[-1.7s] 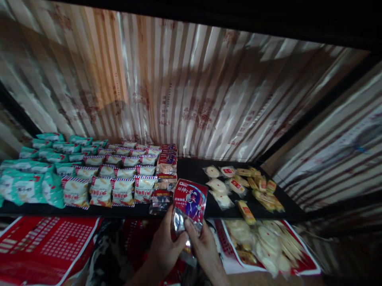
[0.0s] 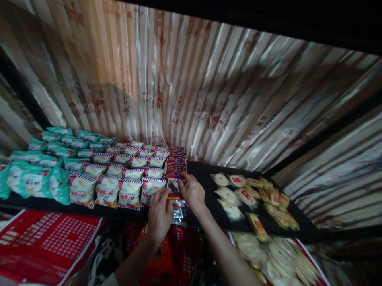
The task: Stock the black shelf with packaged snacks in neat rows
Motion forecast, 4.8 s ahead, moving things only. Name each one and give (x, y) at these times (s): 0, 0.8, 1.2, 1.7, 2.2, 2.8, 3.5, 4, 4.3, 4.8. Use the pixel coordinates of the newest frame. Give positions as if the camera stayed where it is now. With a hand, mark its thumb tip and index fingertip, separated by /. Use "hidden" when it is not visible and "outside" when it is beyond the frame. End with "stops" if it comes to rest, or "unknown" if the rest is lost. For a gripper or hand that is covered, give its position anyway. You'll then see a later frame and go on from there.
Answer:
red and silver foil snack packet: (177, 195) (175, 195) (175, 196) (175, 196) (175, 196) (175, 195) (175, 194) (176, 193) (176, 189) (175, 187)
left hand: (168, 201)/(170, 190) (168, 198)/(167, 189) (168, 193)/(166, 188) (167, 191)/(168, 188) (164, 194)/(166, 190) (169, 197)/(171, 189) (173, 199)/(175, 190) (179, 198)/(179, 187) (182, 194)/(181, 183) (182, 193)/(182, 183)
right hand: (181, 180)/(180, 174) (171, 179)/(170, 173) (172, 179)/(170, 174) (171, 180)/(170, 174) (170, 181)/(170, 174) (171, 179)/(171, 174) (172, 178)/(172, 170) (181, 175)/(179, 170) (175, 163)/(175, 159) (170, 164)/(171, 158)

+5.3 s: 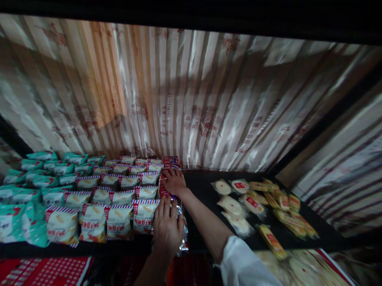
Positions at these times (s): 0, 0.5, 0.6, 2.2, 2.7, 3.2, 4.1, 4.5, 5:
orange snack stick packet: hidden hidden hidden (172, 284) outside outside outside (228, 275) (209, 213)
right hand: (162, 178)/(163, 171) (162, 178)/(163, 171) (161, 177)/(163, 170) outside unknown

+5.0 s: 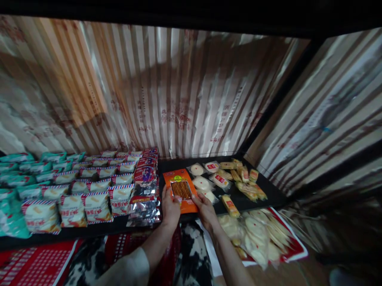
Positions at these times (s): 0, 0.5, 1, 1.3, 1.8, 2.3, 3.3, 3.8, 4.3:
orange snack stick packet: (181, 190) (173, 166) (170, 166) (171, 167) (171, 167) (170, 162) stops
orange snack stick packet: hidden hidden hidden hidden hidden hidden (145, 249) (148, 252) (140, 259)
left hand: (173, 197)/(172, 187) (176, 173)/(170, 171) (177, 170)/(172, 171) (177, 171)/(172, 172) (179, 171)/(177, 173) (178, 206)/(179, 202) unknown
right hand: (192, 195)/(190, 191) (181, 170)/(180, 165) (179, 169)/(180, 164) (180, 171)/(179, 167) (179, 172)/(177, 168) (179, 201)/(175, 194) (147, 282)/(143, 260) (147, 272)/(144, 278) (143, 267)/(139, 261)

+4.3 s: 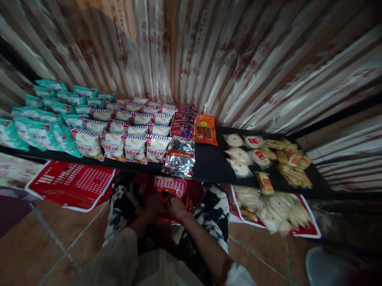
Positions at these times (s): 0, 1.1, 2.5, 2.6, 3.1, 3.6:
orange snack stick packet: (165, 196) (212, 230) (218, 130) stops
left hand: (161, 198)/(162, 198) (188, 206)/(175, 183) (216, 139)/(211, 137) (217, 139)/(211, 137) (214, 141)/(210, 138) unknown
right hand: (168, 202)/(164, 197) (229, 225)/(221, 220) (220, 136)/(219, 135) (220, 136)/(219, 134) (219, 140)/(216, 139) (221, 141)/(218, 135)

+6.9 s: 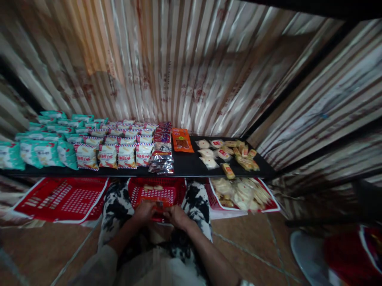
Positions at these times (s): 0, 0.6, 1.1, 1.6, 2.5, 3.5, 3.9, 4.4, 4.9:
orange snack stick packet: (159, 209) (164, 200) (181, 189) (191, 172) (187, 154) (184, 146) stops
left hand: (154, 210)/(159, 208) (165, 193)/(152, 178) (175, 186)/(165, 174) (184, 170)/(182, 162) (188, 151)/(183, 149) (188, 144)/(183, 144) (187, 145)/(183, 144) (188, 144)/(181, 143) (190, 151)/(191, 148)
right hand: (166, 215)/(164, 219) (176, 205)/(171, 207) (192, 195)/(185, 193) (201, 174)/(195, 173) (196, 154)/(194, 152) (193, 148)/(191, 148) (193, 147)/(191, 148) (193, 148)/(192, 146) (193, 153)/(191, 148)

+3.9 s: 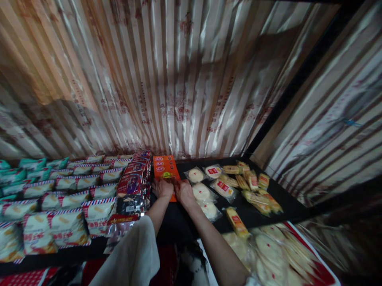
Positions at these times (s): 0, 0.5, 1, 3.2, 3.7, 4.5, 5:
left hand: (169, 184)/(165, 181) (171, 182)/(163, 179) (172, 196)/(174, 189) outside unknown
right hand: (177, 185)/(176, 185) (178, 188)/(177, 183) (177, 198)/(174, 189) outside outside outside outside

